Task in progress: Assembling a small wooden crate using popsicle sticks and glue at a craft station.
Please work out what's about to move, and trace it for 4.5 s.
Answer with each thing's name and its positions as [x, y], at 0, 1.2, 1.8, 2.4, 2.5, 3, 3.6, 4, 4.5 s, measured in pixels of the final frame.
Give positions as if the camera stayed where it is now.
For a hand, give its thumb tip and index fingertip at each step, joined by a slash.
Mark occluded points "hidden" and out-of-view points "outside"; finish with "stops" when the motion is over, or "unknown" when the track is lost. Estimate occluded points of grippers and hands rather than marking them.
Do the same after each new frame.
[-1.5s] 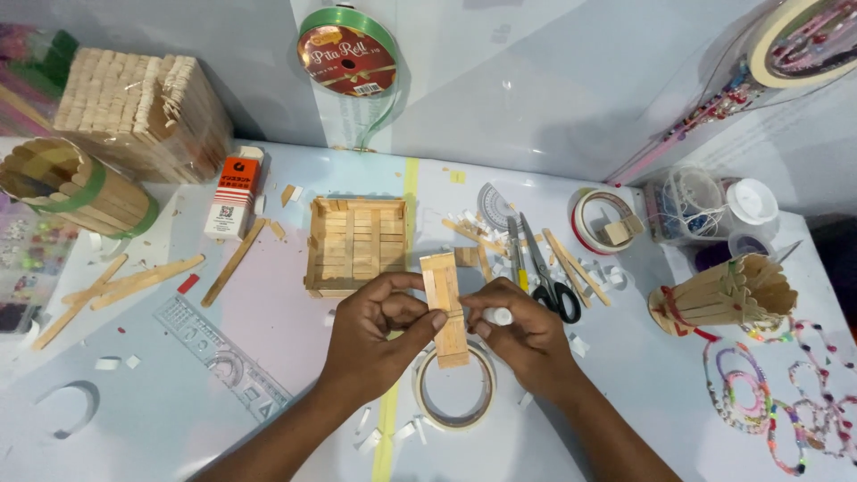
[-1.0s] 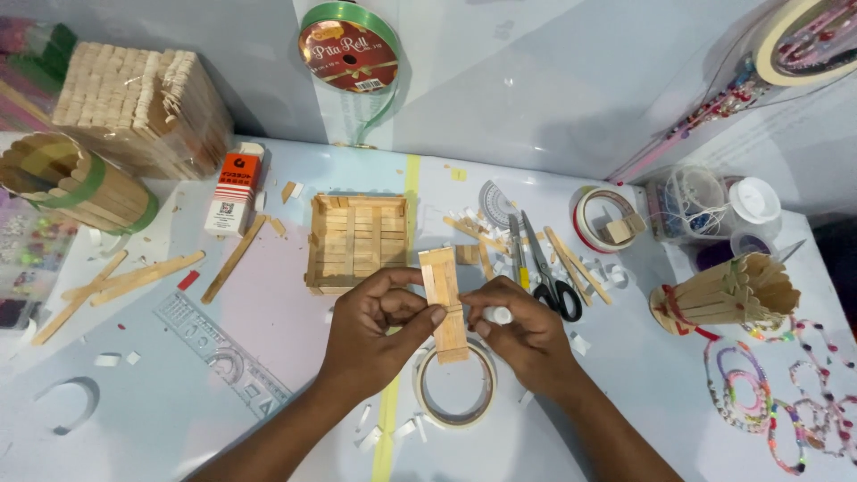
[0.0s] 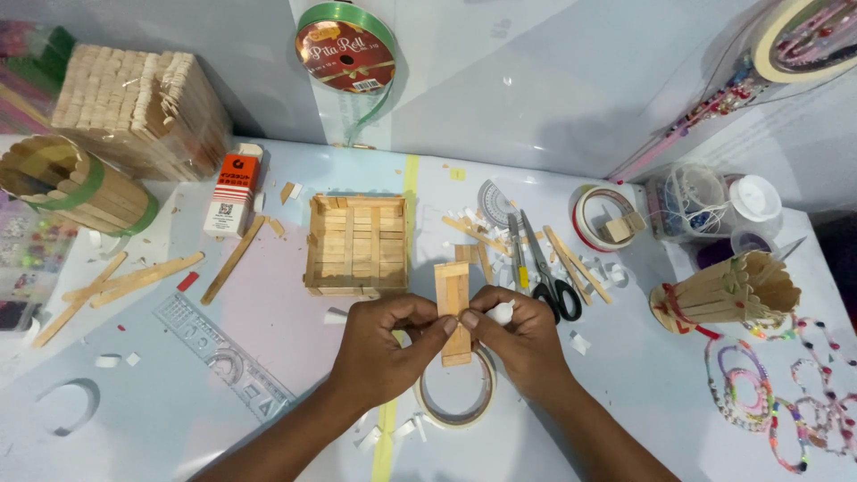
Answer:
small popsicle-stick panel: [454, 313] [431, 324] [446, 323] [447, 334] [446, 335] [437, 326] [446, 301] [442, 303] [458, 296]
small white glue bottle: [499, 313] [498, 314] [502, 330] [504, 336] [504, 336] [493, 336] [497, 311] [493, 306] [505, 299]
left hand: [452, 324]/[444, 335] [415, 286]/[411, 304] [433, 324]/[460, 299] [442, 350]/[462, 324] [442, 353]/[460, 324] [449, 320]/[430, 255] [380, 272]/[363, 222] [318, 286]/[326, 275] [330, 325]/[333, 325]
right hand: [466, 317]/[469, 321] [468, 321]/[461, 318] [465, 336]/[471, 345] [466, 345]/[469, 349] [466, 344]/[469, 349] [457, 339]/[459, 343] [464, 312]/[468, 320] [461, 312]/[465, 316] [474, 302]/[486, 315]

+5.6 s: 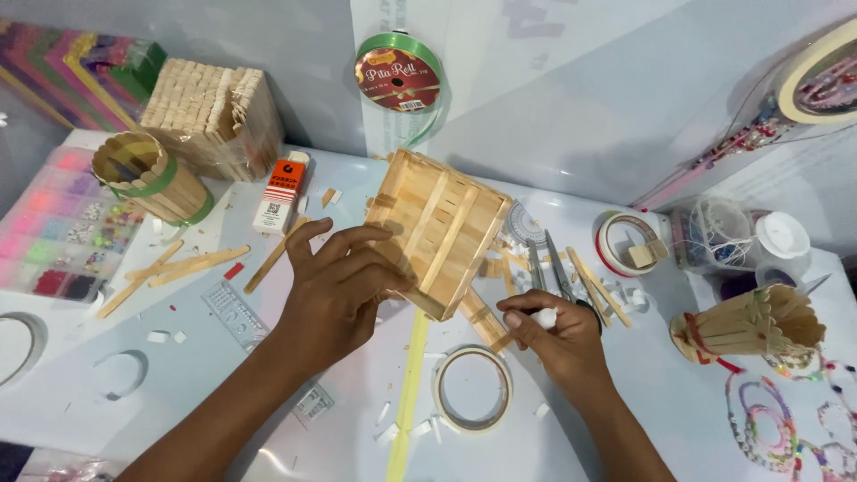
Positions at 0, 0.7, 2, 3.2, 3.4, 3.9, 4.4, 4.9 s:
square popsicle-stick crate: [435, 234] [450, 248] [471, 268] [484, 258] [485, 256] [486, 256] [486, 257] [504, 255]
small white glue bottle: [542, 319] [526, 329] [530, 315] [538, 318] [541, 318] [543, 320] [542, 320] [566, 312]
left hand: [373, 273]/[401, 291] [379, 285]/[419, 293] [458, 339]/[463, 320] [476, 307]/[476, 328] [482, 308]/[479, 326] [484, 313]/[478, 328] [480, 312]/[476, 331] [423, 282]/[392, 186]
right hand: [507, 313]/[498, 310] [488, 328]/[484, 320] [498, 308]/[507, 323] [505, 310]/[508, 317] [506, 310]/[510, 311] [508, 312]/[508, 311] [506, 315]/[509, 310] [531, 307]/[527, 303]

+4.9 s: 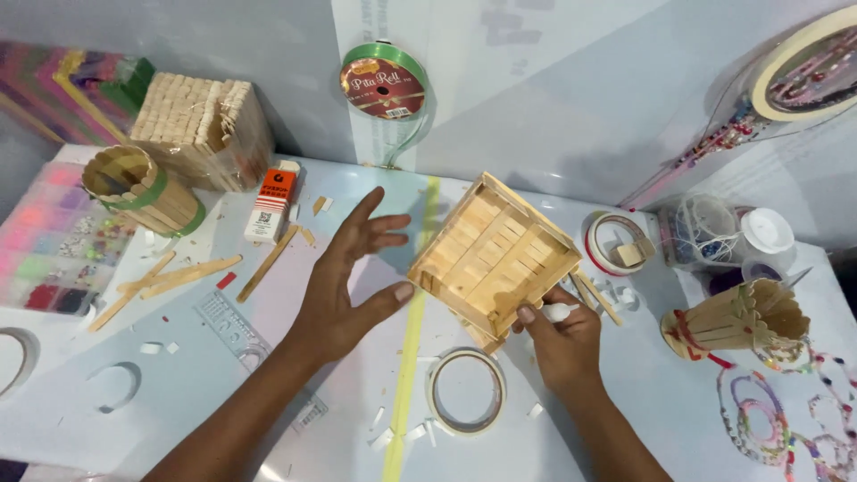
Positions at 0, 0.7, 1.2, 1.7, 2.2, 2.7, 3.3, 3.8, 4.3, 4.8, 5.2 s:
square popsicle-stick crate: [494, 257] [500, 259] [485, 275] [459, 292] [462, 297] [427, 302] [434, 288] [396, 254] [390, 251] [396, 251] [426, 262]
small white glue bottle: [556, 312] [571, 305] [553, 311] [534, 318] [536, 316] [536, 314] [553, 310] [543, 316] [546, 317] [539, 321] [524, 341]
left hand: [410, 285]/[378, 191] [436, 318]/[416, 235] [414, 296]/[410, 239] [399, 284]/[403, 234] [420, 303]/[397, 232] [428, 282]/[396, 218] [394, 244]/[382, 212] [352, 220]/[352, 209] [350, 219]/[353, 206] [350, 220]/[351, 198] [366, 230]/[361, 190]
right hand: [522, 307]/[518, 304] [538, 305]/[573, 318] [518, 311]/[514, 285] [497, 324]/[496, 304] [502, 315]/[500, 289] [500, 312]/[495, 293] [527, 304]/[509, 285] [511, 315]/[504, 293] [511, 315]/[505, 293] [502, 320]/[499, 298] [478, 339]/[492, 310]

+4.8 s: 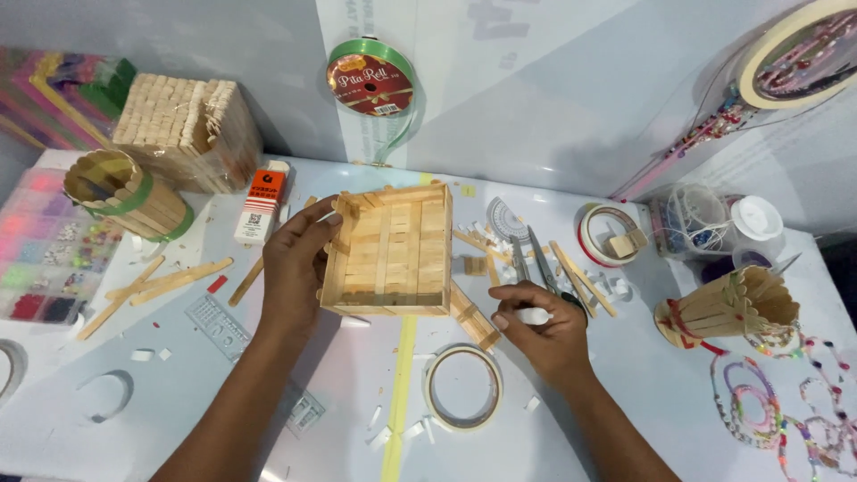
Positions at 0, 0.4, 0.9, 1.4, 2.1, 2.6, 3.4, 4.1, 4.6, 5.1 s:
square popsicle-stick crate: [388, 250] [419, 260] [420, 269] [423, 269] [423, 275] [431, 272] [434, 296] [436, 293] [432, 271] [441, 281]
small white glue bottle: [533, 316] [518, 336] [518, 343] [516, 349] [512, 353] [510, 349] [556, 317] [550, 309] [515, 311] [519, 311]
left hand: [340, 220]/[341, 198] [357, 230]/[351, 190] [359, 234]/[354, 188] [365, 234]/[365, 192] [372, 236]/[380, 203] [391, 247]/[389, 206] [407, 260]/[417, 234] [413, 259]/[421, 229] [391, 248]/[395, 204] [428, 268]/[398, 202]
right hand: [496, 316]/[493, 294] [473, 336]/[486, 307] [475, 338]/[484, 314] [474, 342]/[484, 322] [467, 349]/[479, 332] [465, 346]/[479, 329] [513, 307]/[518, 275] [513, 302]/[513, 281] [478, 323]/[482, 293] [477, 318]/[482, 295]

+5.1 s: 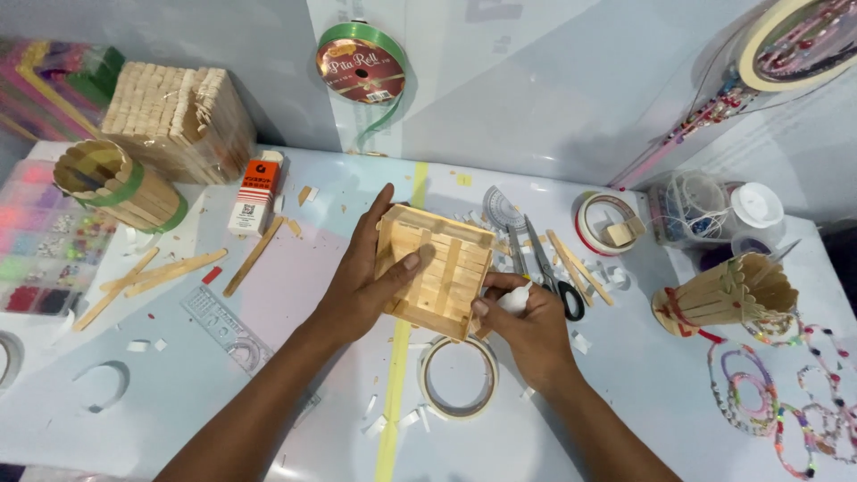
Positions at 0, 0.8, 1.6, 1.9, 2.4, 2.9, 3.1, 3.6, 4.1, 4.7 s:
square popsicle-stick crate: [434, 270] [433, 254] [385, 245] [363, 235] [367, 239] [374, 239] [377, 237] [396, 246] [402, 253] [402, 258]
small white glue bottle: [514, 300] [509, 282] [464, 269] [486, 275] [490, 295] [483, 290] stops
left hand: [418, 257]/[389, 190] [457, 333]/[479, 237] [432, 294]/[417, 220] [420, 297]/[384, 218] [427, 305]/[354, 212] [438, 301]/[384, 212] [444, 315]/[389, 215] [452, 339]/[373, 205] [420, 281]/[386, 193] [430, 292]/[397, 208]
right hand: [471, 307]/[476, 285] [470, 276]/[474, 266] [418, 267]/[433, 258] [457, 282]/[463, 252] [464, 303]/[468, 271] [471, 303]/[476, 284] [471, 300]/[470, 284] [449, 311]/[450, 276] [457, 305]/[462, 285] [454, 305]/[457, 287]

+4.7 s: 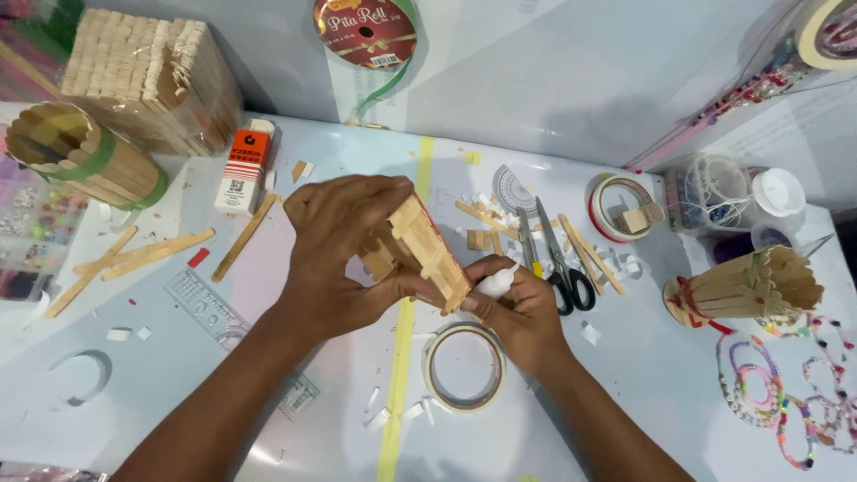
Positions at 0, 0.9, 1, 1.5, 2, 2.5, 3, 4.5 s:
square popsicle-stick crate: [408, 250] [377, 248] [376, 249] [375, 250] [375, 250] [376, 251] [377, 251] [379, 242]
small white glue bottle: [497, 283] [484, 280] [484, 279] [480, 275] [478, 275] [473, 285] [473, 283] [492, 269]
left hand: [442, 293]/[407, 197] [411, 276]/[374, 187] [410, 275]/[373, 187] [413, 279]/[376, 190] [414, 279]/[378, 189] [413, 278]/[376, 189] [415, 281]/[379, 190] [404, 269]/[345, 170]
right hand: [463, 300]/[466, 280] [495, 291]/[479, 266] [493, 289]/[478, 264] [498, 285]/[478, 260] [496, 283]/[474, 259] [493, 291]/[469, 271] [496, 287]/[469, 268] [481, 282]/[491, 246]

